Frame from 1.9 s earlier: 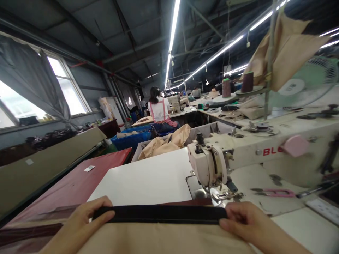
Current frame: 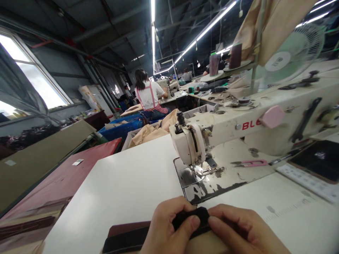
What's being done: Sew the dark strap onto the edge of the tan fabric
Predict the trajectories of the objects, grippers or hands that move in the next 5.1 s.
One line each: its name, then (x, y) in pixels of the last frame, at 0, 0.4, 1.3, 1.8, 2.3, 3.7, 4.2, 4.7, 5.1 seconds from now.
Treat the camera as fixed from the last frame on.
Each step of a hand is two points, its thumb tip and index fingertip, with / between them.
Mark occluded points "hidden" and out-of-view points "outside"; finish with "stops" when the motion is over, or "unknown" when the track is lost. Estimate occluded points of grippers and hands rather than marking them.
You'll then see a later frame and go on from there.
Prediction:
tan fabric panel with dark strap edge: (177, 243) (172, 218) (173, 208) (176, 210) (167, 222) (165, 222) (157, 196) (154, 185) (153, 180)
left hand: (195, 218)/(191, 220) (195, 186)/(194, 190) (190, 176)/(191, 174) (174, 204)/(171, 181) (180, 203)/(177, 183) (207, 204)/(202, 186) (189, 184)/(189, 168) (182, 169)/(182, 161) (176, 160)/(176, 153)
right hand: (210, 219)/(204, 224) (217, 200)/(204, 198) (205, 180)/(198, 186) (218, 189)/(206, 193) (227, 234)/(220, 215) unknown

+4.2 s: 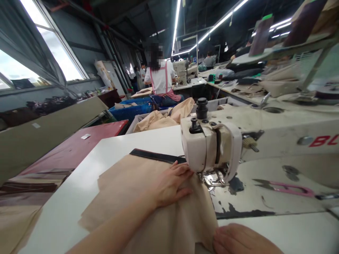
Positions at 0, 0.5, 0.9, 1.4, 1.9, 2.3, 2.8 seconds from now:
tan fabric panel with dark strap edge: (151, 198) (150, 183) (151, 176) (165, 237) (180, 235) (180, 236) (172, 225)
left hand: (192, 193)/(195, 173) (186, 171)/(188, 162) (180, 158)/(182, 149) outside/(195, 227) unknown

